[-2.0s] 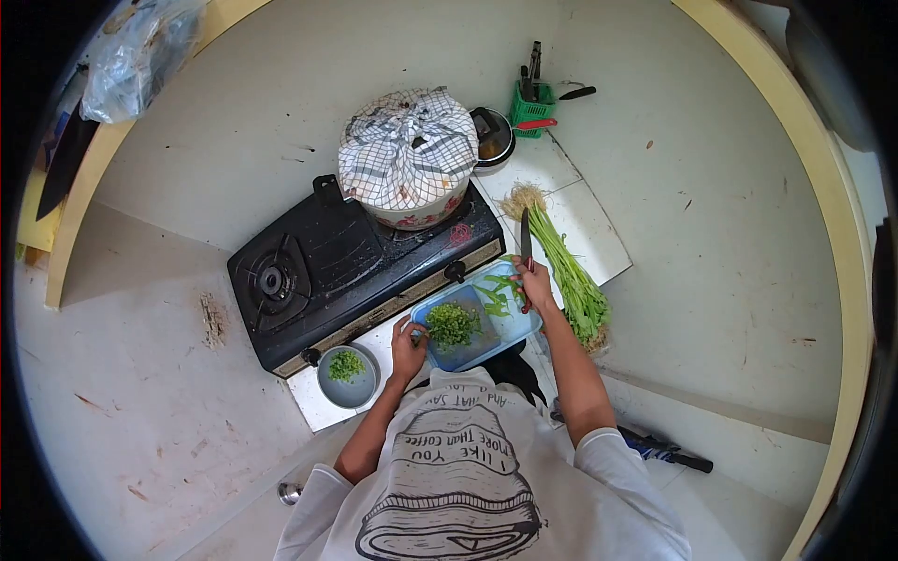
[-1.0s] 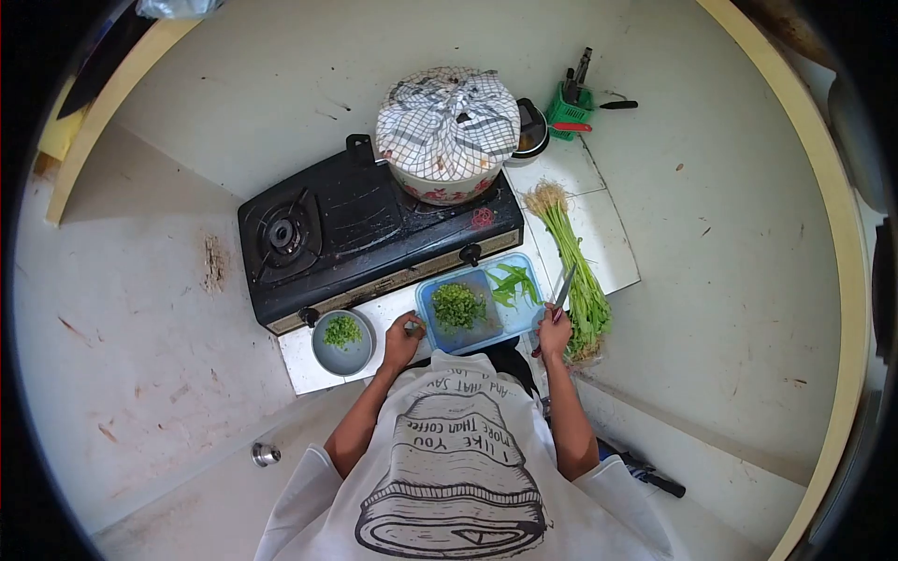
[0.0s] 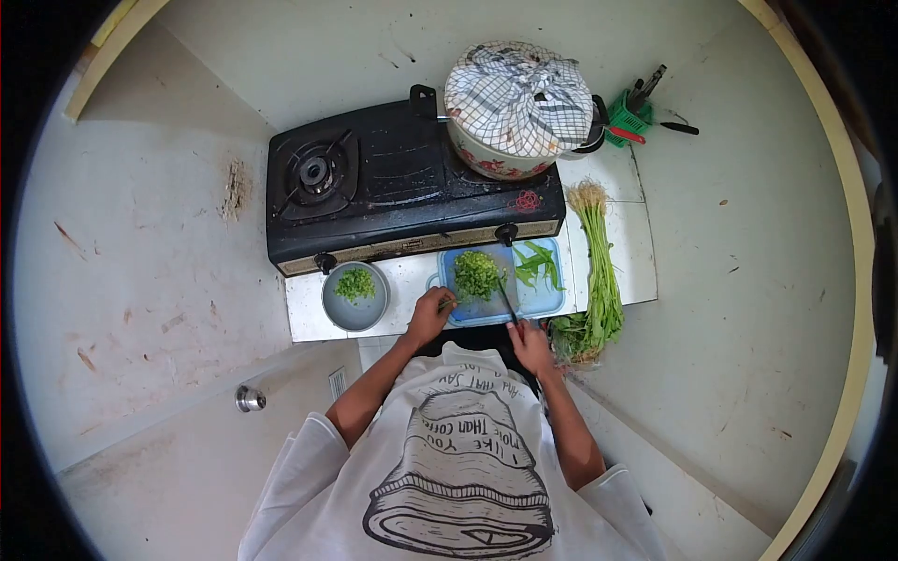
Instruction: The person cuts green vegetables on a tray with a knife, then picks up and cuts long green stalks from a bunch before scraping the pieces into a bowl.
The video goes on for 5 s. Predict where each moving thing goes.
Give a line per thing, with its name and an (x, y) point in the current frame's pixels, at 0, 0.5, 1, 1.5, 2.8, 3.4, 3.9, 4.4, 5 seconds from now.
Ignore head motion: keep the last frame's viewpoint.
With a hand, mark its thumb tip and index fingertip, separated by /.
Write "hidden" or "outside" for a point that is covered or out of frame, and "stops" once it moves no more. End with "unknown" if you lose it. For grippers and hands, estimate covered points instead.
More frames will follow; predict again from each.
red-handled kitchen knife: (509, 309) (474, 317) (468, 316) stops
right hand: (510, 324)/(519, 332) (478, 335)/(493, 335) (469, 329)/(484, 331) (472, 333)/(487, 336) (470, 324)/(483, 328) (466, 323)/(480, 325) (470, 329)/(484, 331) (470, 323)/(483, 327) (465, 322)/(479, 325)

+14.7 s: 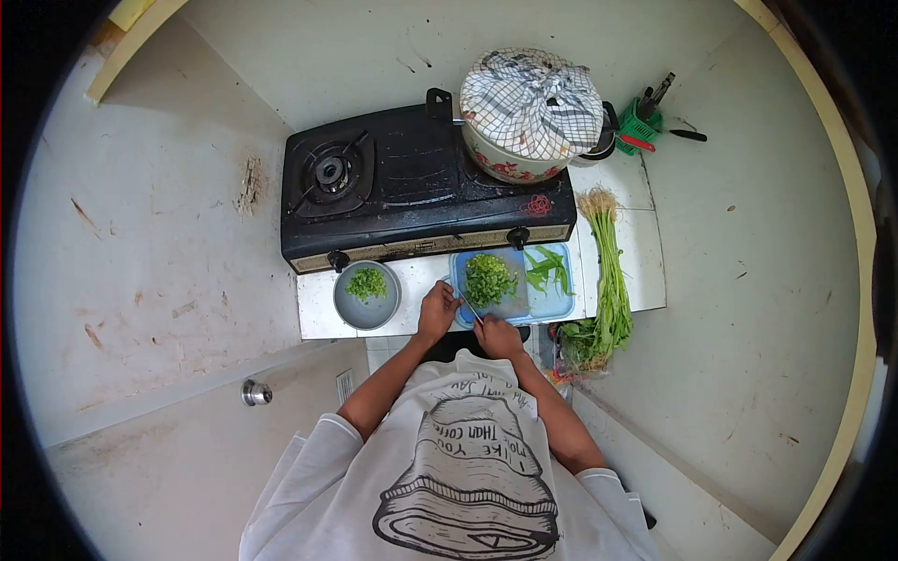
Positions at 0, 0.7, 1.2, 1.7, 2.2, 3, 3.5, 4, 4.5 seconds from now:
red-handled kitchen knife: (474, 313) (480, 311) (522, 308) (580, 301) (578, 294) (531, 302) (428, 338) (377, 337) (380, 352)
blue plastic cutting tray: (512, 285) (512, 285) (512, 285) (513, 284) (510, 296) (453, 328) (401, 323) stops
pile of chopped greens: (488, 279) (488, 279) (488, 279) (488, 279) (488, 279) (488, 279) (488, 279) (361, 320) (363, 321)
left hand: (462, 301)/(451, 293) (463, 293)/(450, 292) (451, 281)/(449, 282) (445, 288)/(444, 278) (443, 308)/(439, 295) (374, 352)/(383, 349) (321, 330)/(331, 329) (311, 324)/(321, 323) (317, 320)/(328, 321)
right hand: (475, 323)/(489, 328) (480, 322)/(492, 325) (522, 325)/(529, 330) (569, 313)/(574, 322) (573, 315)/(579, 315) (533, 325)/(544, 328) (444, 350)/(450, 336) (393, 342)/(398, 329) (406, 356)/(399, 345)

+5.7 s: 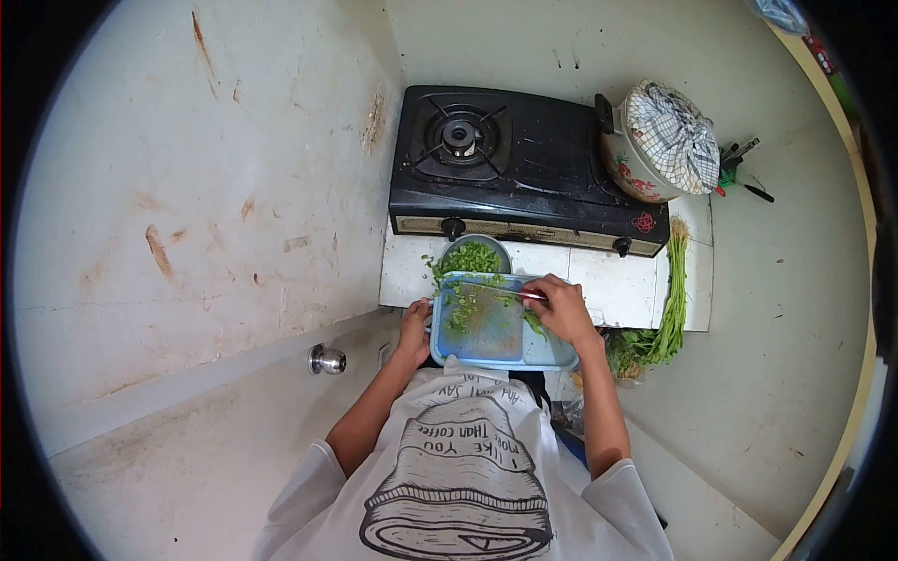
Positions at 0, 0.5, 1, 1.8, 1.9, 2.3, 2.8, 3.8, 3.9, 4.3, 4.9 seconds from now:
red-handled kitchen knife: (511, 292) (497, 318) (503, 318) (488, 296) (492, 284) (540, 281) (529, 267) (552, 272) (544, 274) (531, 263) (657, 310)
blue plastic cutting tray: (504, 321) (508, 318) (508, 318) (511, 319) (512, 319) (507, 315) (510, 316) (507, 318) (507, 319) (514, 321) (579, 318)
left hand: (424, 300)/(431, 302) (428, 297)/(436, 296) (430, 295)/(435, 296) (435, 294)/(439, 294) (435, 293)/(439, 294) (425, 294)/(434, 296) (426, 296)/(434, 297) (423, 296)/(431, 296) (424, 296)/(433, 295) (432, 296)/(441, 298) (503, 291)/(511, 295)
right hand: (528, 304)/(529, 293) (516, 326)/(514, 317) (523, 326)/(521, 314) (511, 303)/(508, 295) (511, 294)/(510, 287) (557, 293)/(556, 282) (549, 275)/(546, 265) (572, 277)/(571, 269) (561, 280)/(560, 271) (543, 271)/(542, 261) (649, 332)/(649, 334)

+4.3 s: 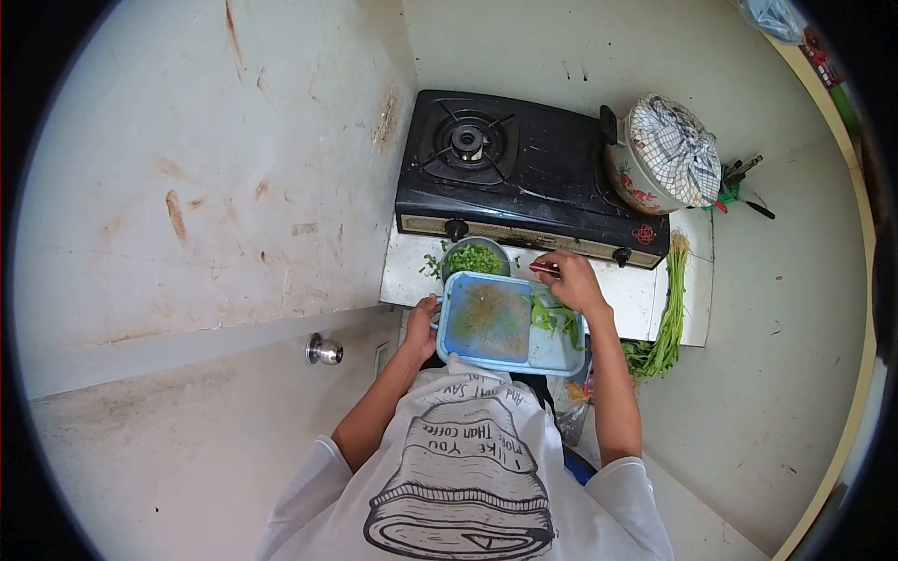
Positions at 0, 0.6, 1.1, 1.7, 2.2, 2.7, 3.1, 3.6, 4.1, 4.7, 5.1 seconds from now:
red-handled kitchen knife: (530, 266) (653, 320) (665, 323) (659, 304) (677, 309) (677, 318) (672, 323) (679, 325) (687, 275) (680, 273) (657, 285)
blue plastic cutting tray: (511, 324) (570, 325) (603, 320) (604, 301) stops
loose green leaves: (554, 318) (554, 318) (554, 318) (554, 318) (554, 318) (554, 318) (678, 303) (684, 303) (696, 305) (693, 317) (673, 328)
left hand: (432, 294)/(441, 297) (501, 293)/(510, 298) (555, 295)/(559, 298) (573, 295)/(561, 285) (637, 298)/(640, 290) (640, 291)/(642, 287) (643, 303)/(647, 303) (653, 291)/(655, 287) (662, 294)/(664, 290) (662, 310)/(666, 305) (648, 319)/(653, 312)
right hand: (541, 274)/(541, 265) (644, 342)/(645, 344) (658, 342)/(660, 339) (654, 323)/(658, 316) (673, 330)/(677, 325) (670, 337)/(671, 336) (668, 343)/(670, 339) (672, 343)/(671, 343) (678, 300)/(678, 301) (671, 306)/(669, 302) (655, 317)/(652, 316)

